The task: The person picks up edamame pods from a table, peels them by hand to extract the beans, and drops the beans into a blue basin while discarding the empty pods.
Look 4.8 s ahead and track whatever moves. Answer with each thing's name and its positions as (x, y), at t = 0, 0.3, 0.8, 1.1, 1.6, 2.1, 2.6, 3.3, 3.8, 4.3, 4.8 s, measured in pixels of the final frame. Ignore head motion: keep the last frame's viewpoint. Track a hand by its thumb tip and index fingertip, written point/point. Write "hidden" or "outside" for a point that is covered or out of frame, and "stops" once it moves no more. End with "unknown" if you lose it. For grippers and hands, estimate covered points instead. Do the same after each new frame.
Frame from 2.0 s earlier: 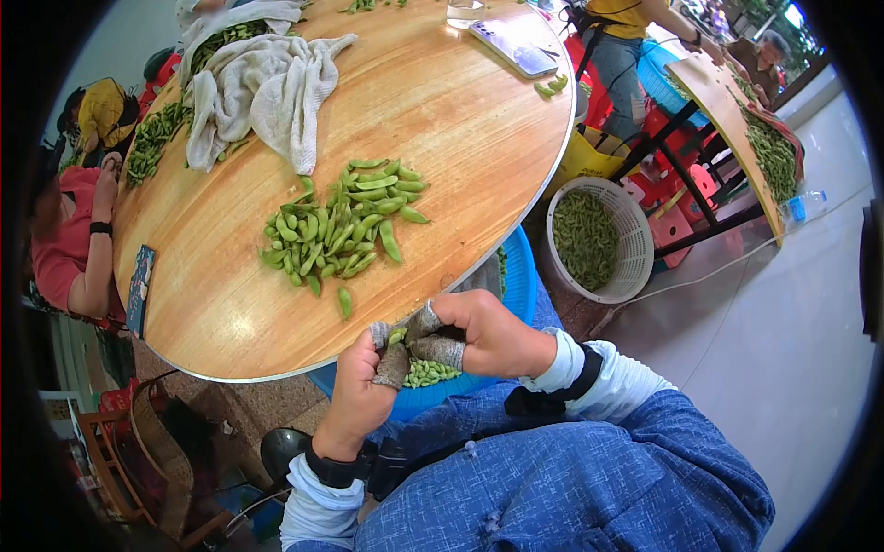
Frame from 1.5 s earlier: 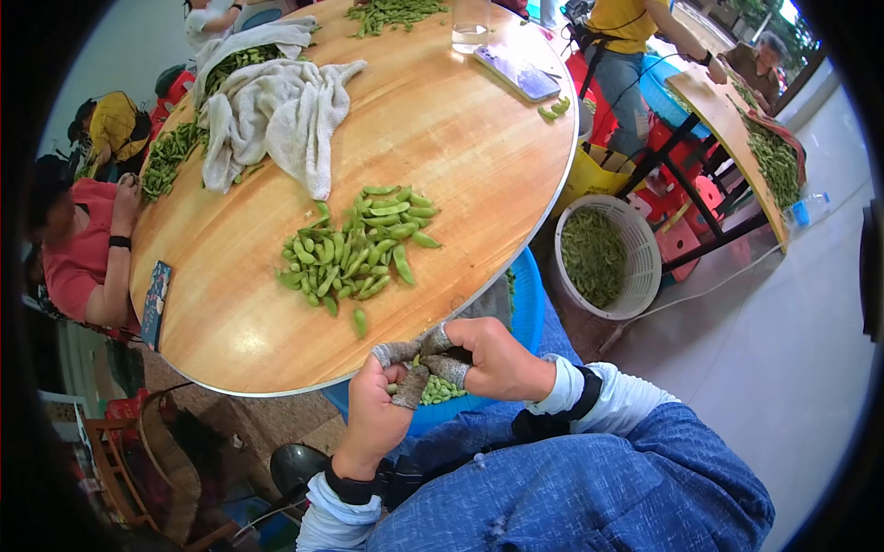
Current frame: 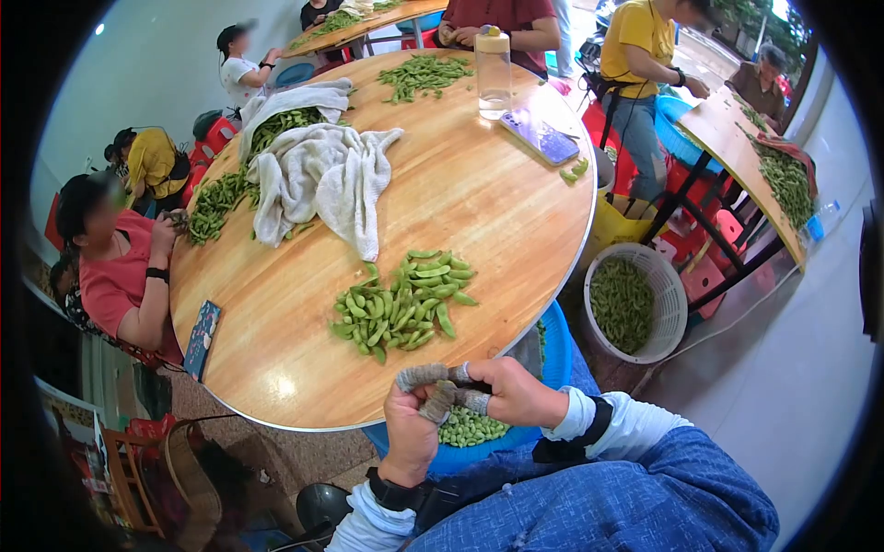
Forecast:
green edamame pod: (450, 385) (456, 390) (464, 378) (469, 383) (472, 389) (476, 396) (467, 403) hidden hidden hidden hidden
left hand: (449, 389)/(435, 371) (445, 406)/(454, 399) (459, 396)/(463, 395) (474, 395)/(471, 394) (474, 408)/(473, 398) (478, 404)/(473, 399) (464, 418)/(475, 411) (454, 395)/(450, 373) (400, 326)/(398, 305) (461, 386)/(459, 357) (444, 368)/(466, 386)
right hand: (462, 398)/(447, 384) (498, 391)/(483, 383) (478, 386)/(465, 380) (478, 391)/(463, 389) (487, 392)/(477, 392) (488, 403)/(475, 402) (483, 414)/(478, 405) (605, 318)/(604, 311) (524, 356)/(517, 344) (468, 396)/(450, 388) (486, 367)/(464, 349)

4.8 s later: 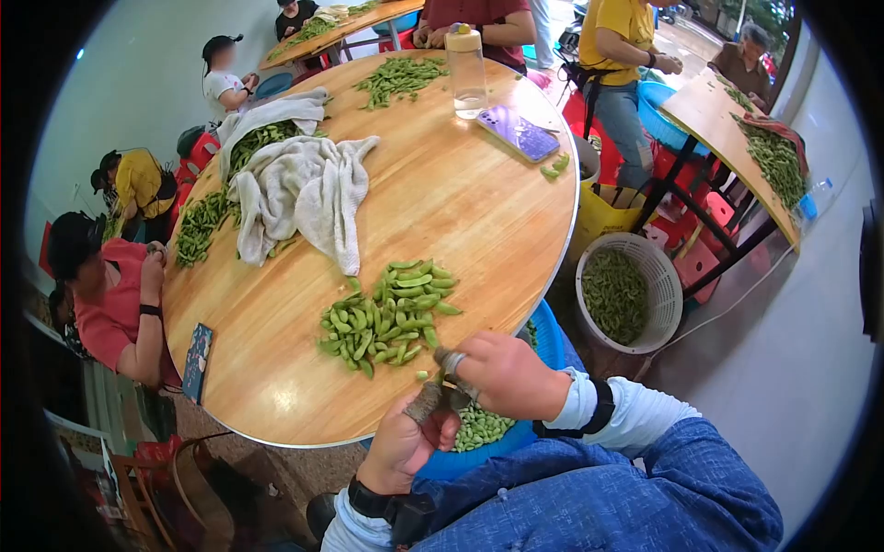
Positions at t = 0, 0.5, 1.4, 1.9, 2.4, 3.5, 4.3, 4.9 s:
green edamame pod: (441, 377) (450, 393) (442, 399) (448, 407) (448, 415) hidden hidden hidden
green edamame pod: hidden hidden hidden hidden hidden hidden (424, 387) (455, 397)
left hand: (428, 382)/(452, 398) (451, 414)/(438, 413) (431, 411)/(446, 411) (447, 414)/(446, 410) (448, 431)/(458, 410) (407, 365)/(399, 351) (416, 388)/(437, 396) (461, 419)/(449, 407)
right hand: (471, 378)/(447, 362) (463, 396)/(450, 397) (456, 403)/(439, 402) (462, 417)/(453, 406) (476, 427)/(469, 417) (497, 378)/(484, 360) (461, 381)/(436, 367) (470, 395)/(460, 397)

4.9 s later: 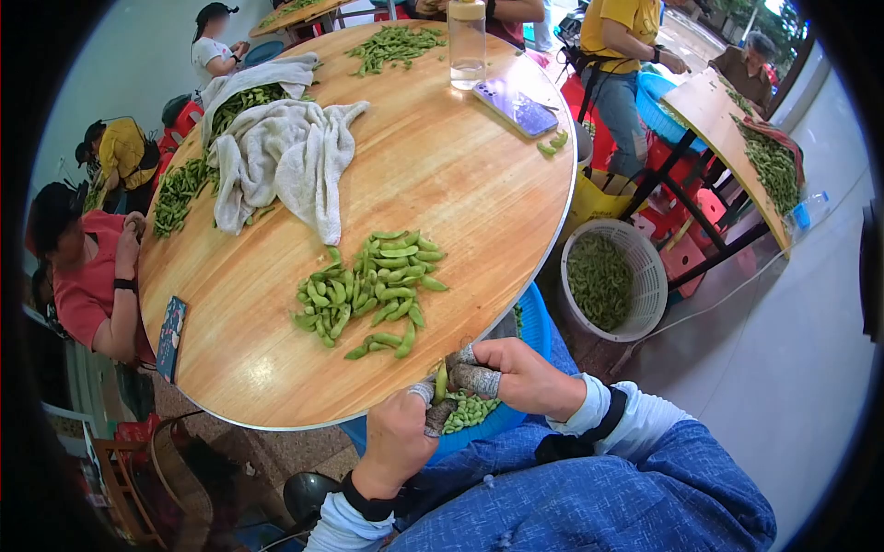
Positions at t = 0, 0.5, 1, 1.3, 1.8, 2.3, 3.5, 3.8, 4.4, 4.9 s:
green edamame pod: (441, 381) (446, 386) (434, 383) (440, 384) (434, 400) (451, 383) hidden hidden hidden hidden
green edamame pod: (407, 339) (407, 339) (407, 339) (407, 339) (407, 339) (407, 339) (429, 358) (430, 362) (436, 368) (435, 374)
left hand: (446, 404)/(433, 391) (425, 420)/(423, 413) (444, 401)/(441, 394) (449, 399)/(444, 390) (419, 389)/(435, 391) (441, 411)/(450, 393) (416, 379)/(411, 359) (426, 383)/(422, 367) (429, 392)/(434, 390) (430, 391)/(423, 379)
right hand: (457, 380)/(446, 381) (460, 381)/(451, 384) (454, 376)/(445, 384) (449, 386)/(443, 392) (458, 403)/(447, 391) (473, 377)/(466, 367) (461, 367)/(446, 346) (441, 365)/(429, 363) (447, 371)/(441, 378) (447, 370)/(438, 373)

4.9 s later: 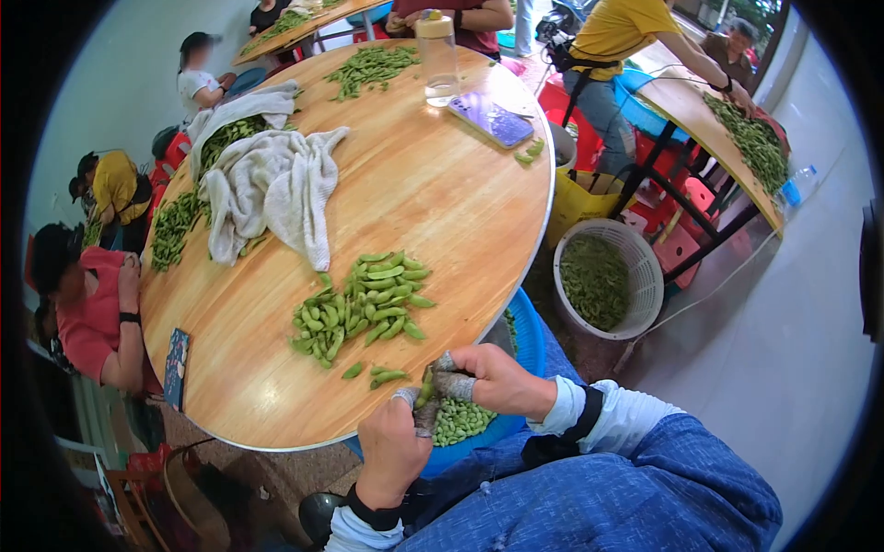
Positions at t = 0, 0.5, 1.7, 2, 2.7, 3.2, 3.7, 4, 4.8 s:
green edamame pod: (388, 375) (388, 375) (388, 375) (388, 375) (392, 369) (410, 387) (419, 400) (423, 401) (416, 398)
left hand: (423, 404)/(415, 394) (392, 393)/(420, 399) (415, 428)/(429, 414) (407, 405)/(411, 391) (387, 378)/(380, 369) (406, 401)/(404, 390) (414, 413)/(415, 404) (419, 414)/(419, 405) (403, 408)/(429, 407)
right hand: (436, 383)/(428, 387) (434, 391)/(417, 393) (527, 337)/(523, 325) (532, 328)/(526, 314) (465, 376)/(455, 365) (419, 387)/(408, 384) (426, 398)/(425, 405) (429, 399)/(426, 404) (433, 394)/(419, 396)

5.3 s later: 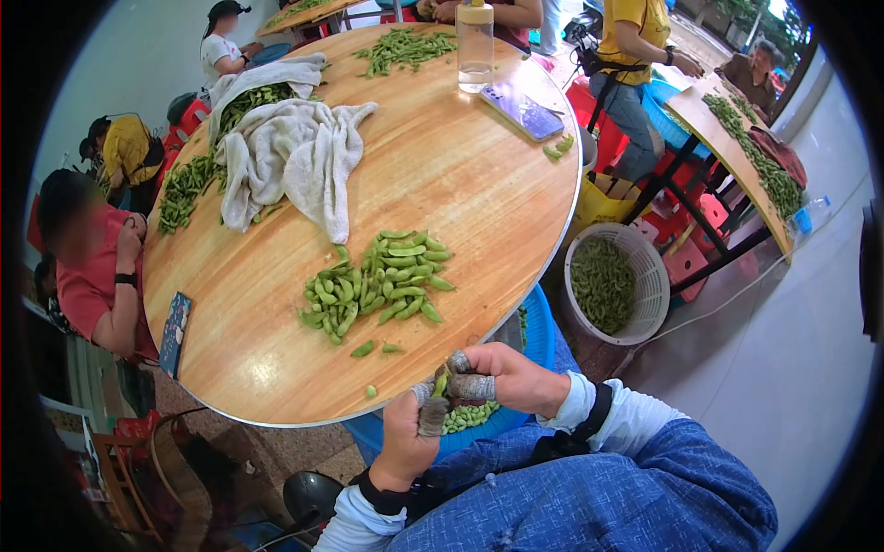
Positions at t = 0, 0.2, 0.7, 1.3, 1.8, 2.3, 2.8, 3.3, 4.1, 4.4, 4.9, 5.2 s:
green edamame pod: (441, 384) (433, 390) (440, 387) (440, 388) (449, 394) (453, 400) (463, 398) (471, 401) (587, 288) hidden hidden hidden
short green edamame pod: (363, 349) (363, 349) (363, 349) (363, 349) (363, 349) (363, 349) (363, 349) (363, 349) (363, 349) (386, 361) (426, 381) (425, 376)
left hand: (448, 396)/(445, 391) (411, 386)/(431, 392) (444, 390)/(454, 388) (436, 399)/(448, 386) (438, 410)/(454, 387) (453, 411)/(441, 372) (468, 416)/(464, 368) (487, 418)/(474, 379) (395, 383)/(391, 359) (367, 357)/(360, 344) (423, 393)/(411, 374) (420, 388)/(401, 361)
right hand: (453, 386)/(442, 389) (447, 401)/(437, 391) (452, 390)/(447, 386) (470, 407)/(456, 398) (470, 401)/(463, 390) (512, 391)/(486, 360) (506, 408)/(480, 377) (482, 412)/(473, 406) (591, 284)/(585, 282) (527, 334)/(515, 323) (441, 386)/(425, 378) (445, 385)/(429, 377)

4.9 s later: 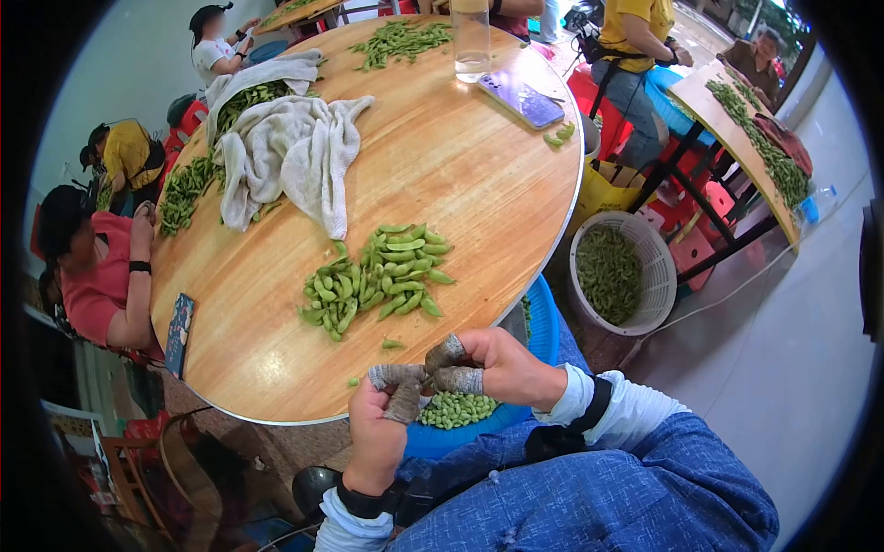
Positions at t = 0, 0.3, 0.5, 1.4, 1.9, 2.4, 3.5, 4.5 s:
green edamame pod: hidden hidden hidden hidden hidden (423, 363) (444, 374) (454, 378)
left hand: (422, 390)/(410, 370) (418, 385)/(399, 358) (437, 392)/(416, 362) (393, 351)/(388, 332) (401, 333)/(399, 314) (407, 365)/(415, 358) (447, 392)/(449, 391) (455, 411)/(464, 395)
right hand: (440, 383)/(424, 375) (443, 382)/(427, 373) (442, 380)/(428, 375) (540, 310)/(534, 308) (476, 354)/(462, 334) (480, 363)/(461, 353) (457, 372)/(449, 375) (461, 383)/(449, 385)

